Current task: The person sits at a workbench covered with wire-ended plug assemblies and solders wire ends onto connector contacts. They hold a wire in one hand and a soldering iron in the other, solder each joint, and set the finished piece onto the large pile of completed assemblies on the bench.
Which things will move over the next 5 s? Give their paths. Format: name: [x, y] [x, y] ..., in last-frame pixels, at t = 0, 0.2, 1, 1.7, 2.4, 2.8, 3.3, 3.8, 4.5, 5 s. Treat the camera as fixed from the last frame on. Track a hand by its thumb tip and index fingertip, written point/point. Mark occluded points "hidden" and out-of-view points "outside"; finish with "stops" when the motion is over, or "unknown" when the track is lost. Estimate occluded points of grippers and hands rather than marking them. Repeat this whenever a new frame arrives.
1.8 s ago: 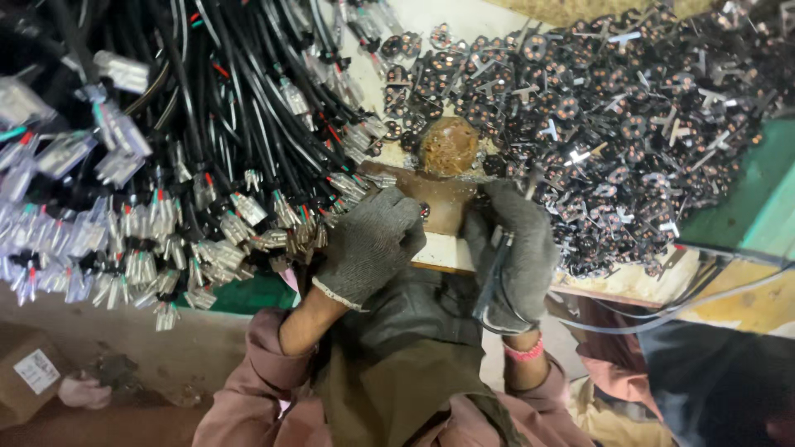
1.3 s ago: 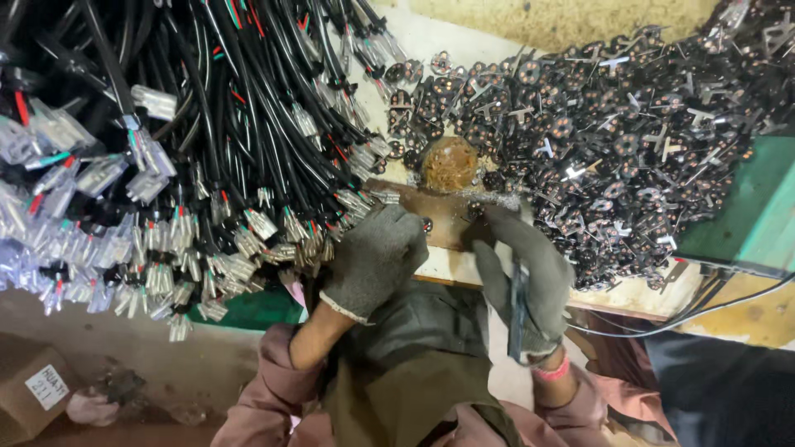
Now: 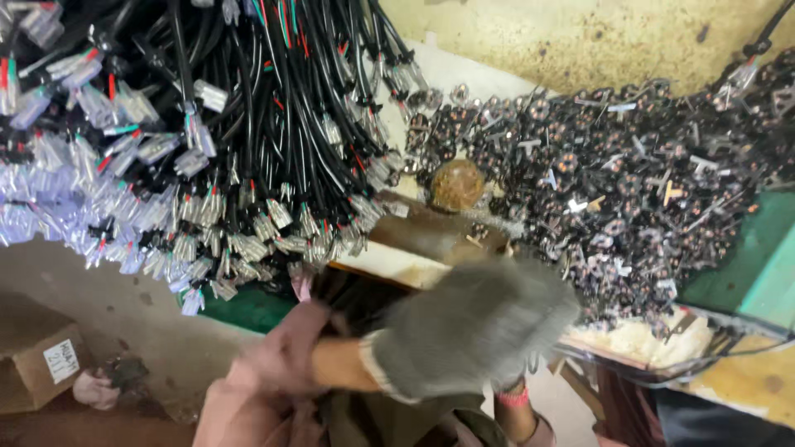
blue-handled soldering iron: [526, 306] [527, 306] [561, 332] [527, 339] [515, 325] [515, 311] [504, 328] [516, 320] [503, 309] [500, 306]
black cable with red and green wires: hidden hidden hidden hidden [457, 294] [455, 286] [453, 288] [453, 298] [449, 221] [448, 255]
round black contact plate with metal tab: [478, 233] [478, 233] [478, 233] [478, 233] [478, 233] [478, 233] [478, 233] [478, 233] [471, 248] [458, 252]
left hand: [500, 225]/[509, 185] [337, 154]/[327, 131] [389, 264]/[384, 261] [400, 262]/[409, 272] [437, 300]/[443, 285] [432, 296]/[438, 285] [437, 302]/[445, 280] [437, 304]/[441, 295] [449, 230]/[439, 226] [443, 266]/[438, 261]
right hand: [486, 291]/[499, 282] [508, 283]/[526, 276] [542, 301]/[558, 284] [497, 317]/[506, 294] [468, 302]/[488, 289] [462, 300]/[508, 279] [464, 296]/[505, 282] [465, 301]/[504, 278] [466, 270]/[496, 258] [454, 293]/[493, 270]

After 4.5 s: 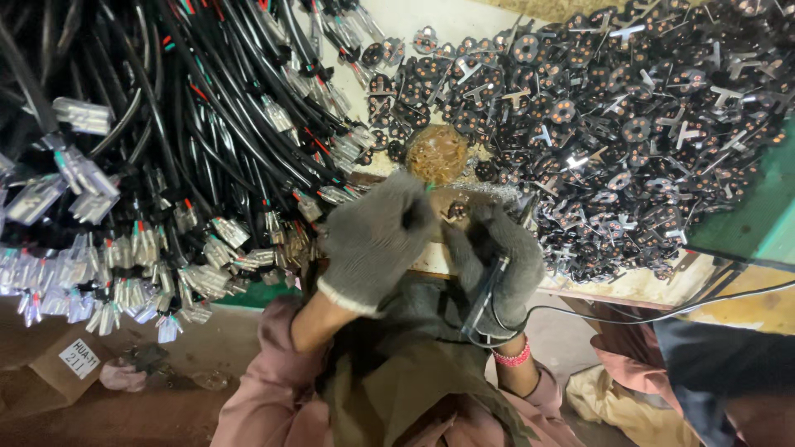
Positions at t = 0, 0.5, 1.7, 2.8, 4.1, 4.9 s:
blue-handled soldering iron: [498, 269] [495, 270] [482, 299] [487, 295] [488, 298] [504, 275]
black cable with red and green wires: [429, 189] [434, 221] [436, 225] [443, 223] [444, 225] [432, 229]
round black contact plate with metal tab: [457, 211] [444, 221] [444, 221] [444, 221] [444, 221] [435, 228]
left hand: [430, 199]/[418, 196] [429, 235]/[423, 230] [434, 236]/[425, 232] [440, 234]/[435, 223] [439, 242]/[436, 226] [426, 242]/[420, 234]
right hand: [455, 232]/[486, 217] [445, 262]/[484, 234] [460, 277]/[471, 261] [461, 275]/[473, 260] [463, 270]/[475, 259] [479, 265]/[489, 254]

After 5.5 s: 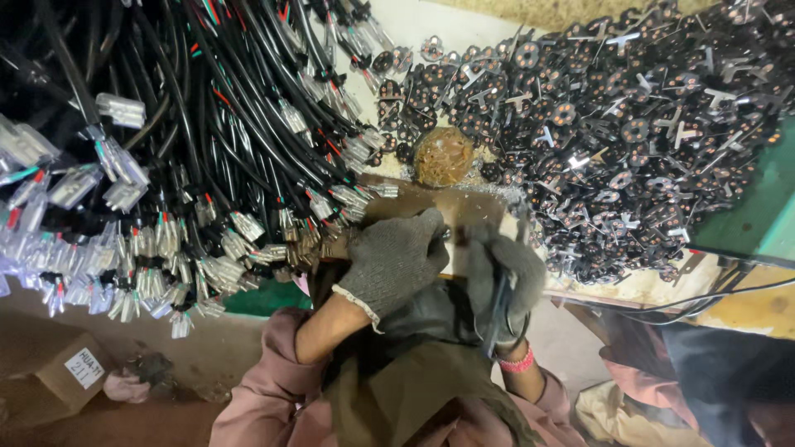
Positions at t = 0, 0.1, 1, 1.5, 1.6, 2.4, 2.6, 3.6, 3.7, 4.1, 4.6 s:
blue-handled soldering iron: [507, 281] [484, 304] [511, 286] [507, 301] [512, 304] [533, 286] [520, 280] [490, 281] [489, 281] [490, 278] [493, 274]
black cable with red and green wires: [442, 235] [443, 233] [444, 245] [447, 248] [447, 256] [411, 204] [413, 152] [444, 233] stops
round black contact plate with metal tab: [446, 232] [447, 231] [453, 223] [453, 238] [451, 248] hidden hidden [447, 228] [446, 228] [453, 230] [455, 230]
left hand: [440, 242]/[431, 233] [447, 242]/[434, 236] [432, 266]/[438, 249] [437, 266]/[438, 255] [438, 272]/[438, 261] [409, 221]/[407, 208] [410, 173]/[402, 168] [434, 246]/[433, 234] [436, 246]/[435, 232] [434, 246]/[438, 227] [443, 243]/[438, 227]
right hand: [479, 247]/[503, 246] [452, 264]/[473, 260] [457, 271]/[493, 252] [458, 273]/[475, 261] [463, 269]/[488, 254] [493, 262]/[507, 245] [485, 252]/[516, 244] [488, 252]/[473, 233] [447, 260]/[478, 242] [451, 249]/[466, 227] [449, 246]/[476, 228]

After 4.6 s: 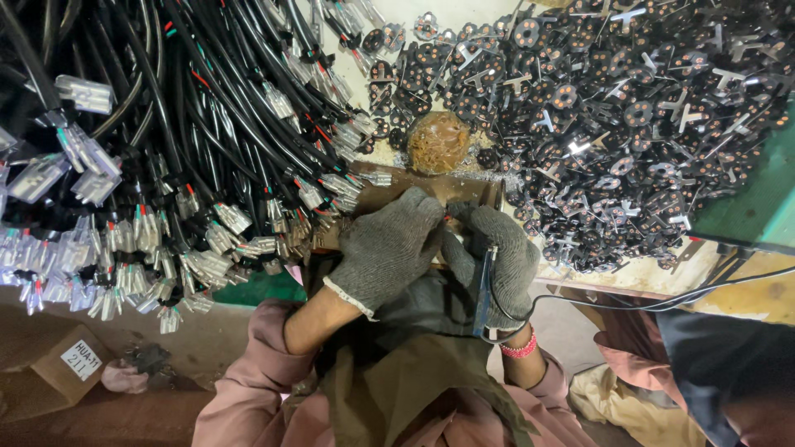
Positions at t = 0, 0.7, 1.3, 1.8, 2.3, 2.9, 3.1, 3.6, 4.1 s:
blue-handled soldering iron: [489, 263] [492, 291] [487, 291] [488, 288] [490, 291] [488, 288] [487, 289] [487, 291] [492, 269]
black cable with red and green wires: [445, 221] [445, 221] [446, 219] [446, 218] [447, 221] [447, 219] [446, 219] [447, 217] [417, 212]
round black contact plate with metal tab: [451, 219] [448, 217] [449, 216] [450, 216] [451, 219] [451, 215] [450, 216] [449, 215] [420, 210]
left hand: [439, 232]/[433, 215] [439, 228]/[437, 215] [436, 233]/[439, 218] [443, 224]/[437, 218] [440, 235]/[439, 220] [443, 234]/[440, 220] [441, 232]/[438, 221] [441, 235]/[439, 220] [408, 218]/[402, 218]
right hand: [445, 235]/[472, 216] [468, 271]/[481, 259] [456, 277]/[470, 255] [458, 273]/[471, 254] [459, 269]/[470, 255] [458, 273]/[471, 255] [458, 274]/[471, 257] [465, 267]/[476, 255] [487, 262]/[490, 242]

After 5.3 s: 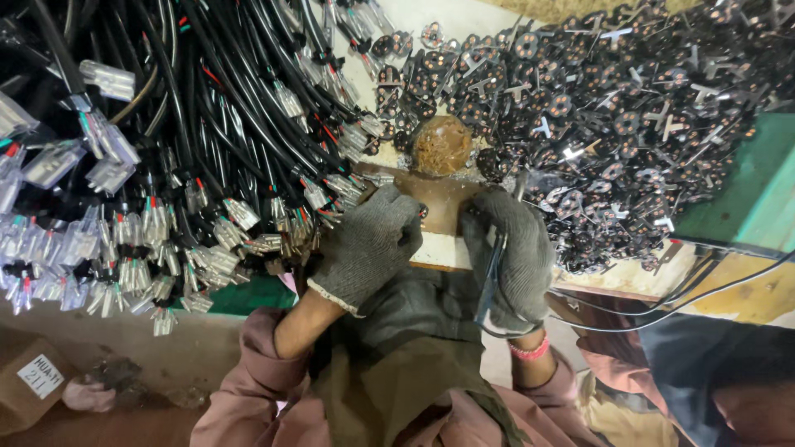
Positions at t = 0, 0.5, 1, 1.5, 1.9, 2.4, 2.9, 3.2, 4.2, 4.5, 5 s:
blue-handled soldering iron: [499, 248] [520, 277] [508, 281] [531, 266] [521, 260] [520, 274] [553, 286] [551, 301] [499, 273] [499, 285] [492, 284]
black cable with red and green wires: [419, 214] [418, 213] [443, 228] [462, 275] hidden hidden hidden hidden hidden hidden hidden
black cable with red and green wires: hidden hidden hidden hidden hidden [197, 122] [461, 260] [436, 245] [440, 249] [441, 251] [434, 254]
round black contact plate with metal tab: [422, 211] [421, 211] [447, 227] [490, 288] hidden hidden hidden hidden hidden hidden hidden
left hand: [411, 221]/[410, 219] [409, 222]/[408, 221] [439, 243]/[438, 232] [412, 301]/[413, 267] [361, 221]/[350, 191] [256, 213]/[233, 180] [413, 287]/[414, 276] [425, 258]/[421, 253] [423, 263]/[422, 244] [426, 264]/[425, 248] [426, 270]/[423, 255]
right hand: [465, 221]/[493, 204] [488, 241]/[498, 222] [482, 244]/[486, 236] [469, 245]/[489, 242] [476, 237]/[496, 232] [490, 244]/[511, 240] [496, 243]/[526, 236] [461, 246]/[485, 230] [447, 265]/[455, 245] [452, 262]/[447, 249] [448, 260]/[457, 240]

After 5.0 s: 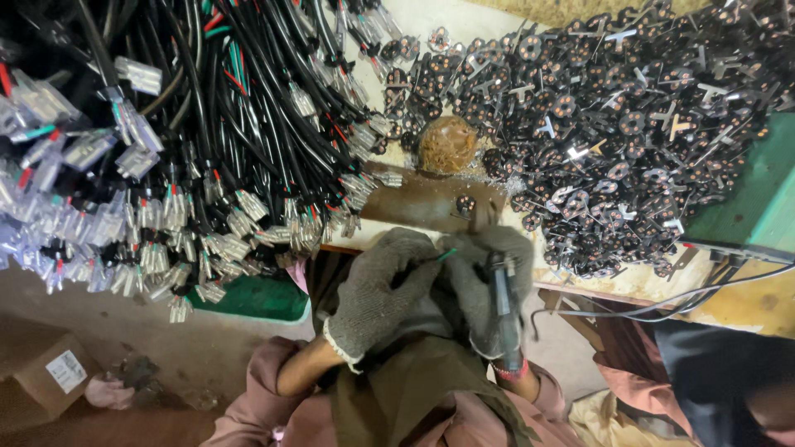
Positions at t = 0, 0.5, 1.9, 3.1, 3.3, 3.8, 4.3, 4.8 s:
blue-handled soldering iron: [502, 288] [512, 280] [483, 266] [491, 295] stops
black cable with red and green wires: [443, 256] [448, 264] [423, 186] [442, 220] [443, 222] stops
round black contact plate with metal tab: [465, 204] [465, 204] [460, 210] [449, 219] stops
left hand: [434, 270]/[431, 255] [436, 269]/[438, 260] [442, 176]/[424, 180] [435, 230]/[427, 226] [441, 229]/[430, 226] [440, 236]/[440, 225] [441, 234]/[442, 221] [442, 237]/[445, 220]
right hand: [458, 263]/[466, 243] [455, 269]/[497, 237] [447, 229]/[483, 219] [467, 277]/[478, 262] [454, 282]/[470, 264] [458, 281]/[472, 261] [461, 277]/[474, 264] [460, 284]/[472, 265]

